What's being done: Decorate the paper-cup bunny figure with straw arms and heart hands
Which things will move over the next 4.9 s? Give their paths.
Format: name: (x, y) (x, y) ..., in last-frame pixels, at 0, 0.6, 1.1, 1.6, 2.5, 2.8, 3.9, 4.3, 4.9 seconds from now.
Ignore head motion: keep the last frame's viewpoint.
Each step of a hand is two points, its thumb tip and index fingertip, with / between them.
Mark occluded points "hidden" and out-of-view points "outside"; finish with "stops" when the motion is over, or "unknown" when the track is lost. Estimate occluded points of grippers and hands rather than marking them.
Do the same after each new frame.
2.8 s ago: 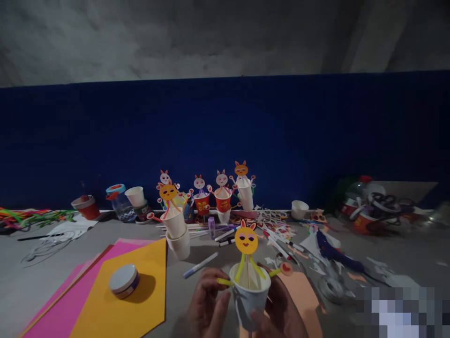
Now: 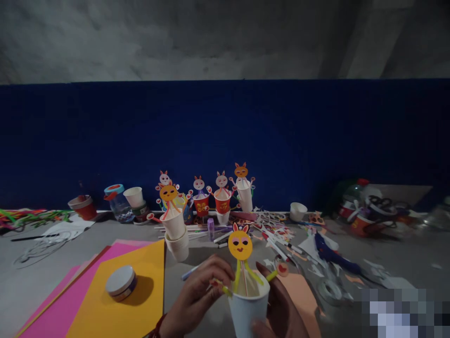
paper-cup bunny figure with yellow face and yellow straw arms: (247, 291) (247, 291) (250, 288) (250, 291) (247, 291) (247, 295) (258, 305) (257, 305) (252, 300)
left hand: (223, 288)/(233, 293) (225, 294)/(233, 294) (226, 284)/(231, 284) (235, 295)/(238, 295) (237, 290)/(242, 293) (240, 293)/(245, 296) (240, 287)/(243, 284) (238, 287)/(241, 283) (233, 284)/(234, 288)
right hand: (257, 324)/(255, 269) (259, 321)/(260, 259) (259, 316)/(260, 265) (268, 298)/(268, 294) (259, 284)/(263, 298) (247, 284)/(251, 295) (246, 278)/(249, 289) (245, 278)/(247, 289) (243, 292)/(248, 296)

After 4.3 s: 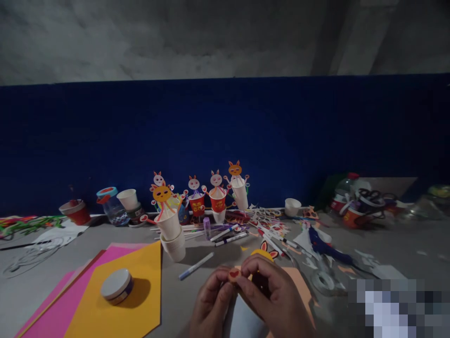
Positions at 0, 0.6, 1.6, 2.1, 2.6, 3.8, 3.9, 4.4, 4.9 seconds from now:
paper-cup bunny figure with yellow face and yellow straw arms: (250, 300) (245, 296) (240, 285) stops
left hand: (232, 284)/(235, 280) (226, 282)/(229, 286) (221, 278)/(221, 271) (231, 281)/(223, 275) (225, 276)/(223, 277) (231, 277)/(228, 276) (229, 275)/(227, 274) (227, 277)/(224, 275) (218, 274)/(214, 269)
right hand: (239, 275)/(241, 285) (237, 288)/(242, 292) (242, 296)/(234, 292) (233, 294)/(230, 297) (237, 288)/(234, 297) (241, 283)/(237, 293) (242, 284)/(237, 290) (240, 285)/(236, 291) (259, 306)/(269, 292)

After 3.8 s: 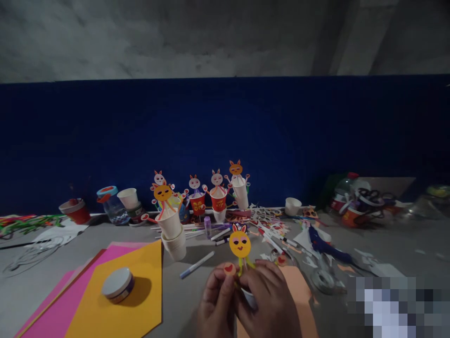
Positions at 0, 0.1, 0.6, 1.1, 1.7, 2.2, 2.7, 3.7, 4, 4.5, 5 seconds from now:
left hand: (233, 275)/(230, 275) (231, 273)/(228, 273) (229, 275)/(226, 273) (220, 272)/(216, 267) (226, 273)/(224, 270) (228, 276)/(226, 266) (228, 269)/(223, 267) (218, 262)/(217, 267) (223, 265)/(221, 271) stops
right hand: (243, 281)/(239, 291) (244, 282)/(239, 288) (242, 283)/(238, 289) (260, 304)/(270, 290) (247, 310)/(250, 276) (248, 309)/(252, 276) (247, 306)/(251, 276) stops

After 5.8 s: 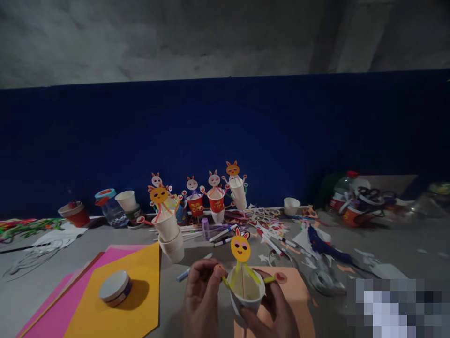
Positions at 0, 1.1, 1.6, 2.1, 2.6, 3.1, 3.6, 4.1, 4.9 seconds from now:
paper-cup bunny figure with yellow face and yellow straw arms: (245, 288) (246, 286) (243, 286) (251, 312) stops
left hand: (218, 268)/(213, 267) (227, 280)/(218, 261) (235, 280)/(232, 264) (247, 286)/(249, 277) (248, 285)/(249, 276) (247, 288)/(246, 282) (244, 285)/(244, 278) (245, 282)/(243, 279) (247, 288)/(245, 282)
right hand: (245, 308)/(250, 276) (242, 305)/(253, 271) (245, 314)/(249, 271) (256, 282)/(259, 274) (244, 266)/(246, 257) (245, 264)/(246, 253) (243, 274)/(242, 260) (242, 269)/(248, 262) (247, 273)/(243, 254)

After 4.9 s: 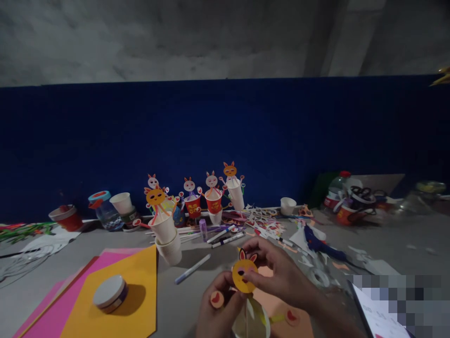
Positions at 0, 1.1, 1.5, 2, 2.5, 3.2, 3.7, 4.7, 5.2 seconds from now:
paper-cup bunny figure with yellow face and yellow straw arms: (249, 310) (247, 315) (245, 315) (245, 313) (245, 310) (244, 299) (243, 290) (237, 296) (236, 285)
left hand: (246, 289)/(244, 283) (246, 294)/(245, 286) (245, 293)/(245, 285) (244, 291)/(243, 279) (245, 290)/(245, 280) (238, 320)/(234, 278) (238, 302)/(232, 269) (221, 292)/(217, 289) (224, 294)/(220, 270)
right hand: (245, 274)/(241, 255) (241, 292)/(246, 279) (242, 285)/(242, 272) (239, 277)/(243, 272) (238, 279)/(246, 271) (257, 252)/(247, 255) (247, 325)/(245, 287) unknown

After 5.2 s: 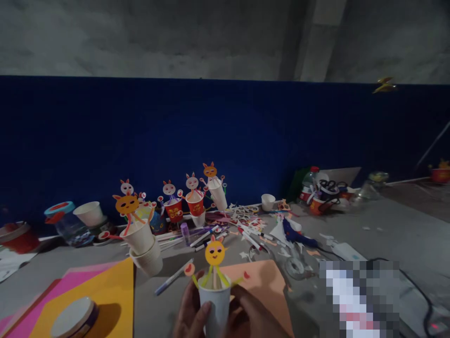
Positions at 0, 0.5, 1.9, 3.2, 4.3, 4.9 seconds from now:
paper-cup bunny figure with yellow face and yellow straw arms: (214, 290) (188, 290) (193, 270) stops
roll of clear tape: (295, 269) hidden (222, 291) (222, 322) (213, 328) (230, 320)
black-handled scissors: hidden hidden hidden hidden (257, 290) (268, 297)
left hand: (205, 301)/(201, 276) (187, 294)/(176, 279) (217, 307)/(224, 308) (212, 305)/(208, 309) (212, 303)/(215, 300) (219, 306)/(227, 296)

